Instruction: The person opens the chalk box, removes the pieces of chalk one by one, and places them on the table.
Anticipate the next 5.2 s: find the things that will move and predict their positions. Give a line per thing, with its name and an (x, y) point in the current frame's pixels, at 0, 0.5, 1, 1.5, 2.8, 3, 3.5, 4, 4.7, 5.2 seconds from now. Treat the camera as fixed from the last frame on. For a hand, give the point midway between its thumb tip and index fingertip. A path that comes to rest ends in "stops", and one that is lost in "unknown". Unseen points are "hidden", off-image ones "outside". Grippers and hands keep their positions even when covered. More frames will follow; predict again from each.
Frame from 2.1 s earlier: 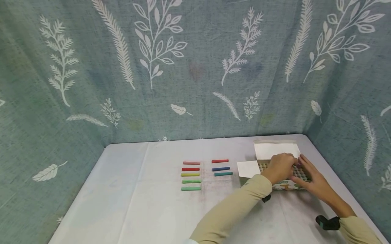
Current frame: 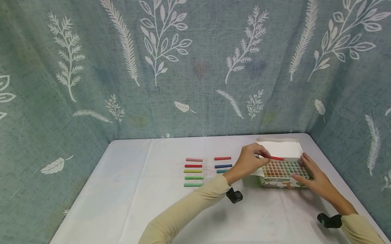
red chalk stick: (276, 158) (258, 164) (243, 169) (232, 169) (232, 174) stops
left hand: (263, 159) (243, 163) (228, 168) (217, 170) (217, 176) (217, 175) (226, 164) (247, 158) (278, 157) (291, 161)

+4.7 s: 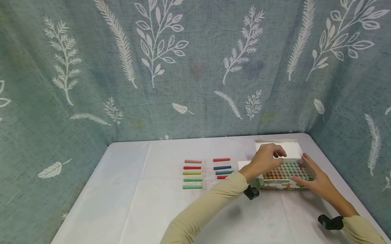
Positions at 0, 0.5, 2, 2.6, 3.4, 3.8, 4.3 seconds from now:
purple chalk stick: hidden hidden hidden (302, 157) (273, 153) (256, 160) (244, 167)
left hand: (276, 158) (290, 162) (297, 158) (296, 149) (262, 149) (243, 158) (230, 165)

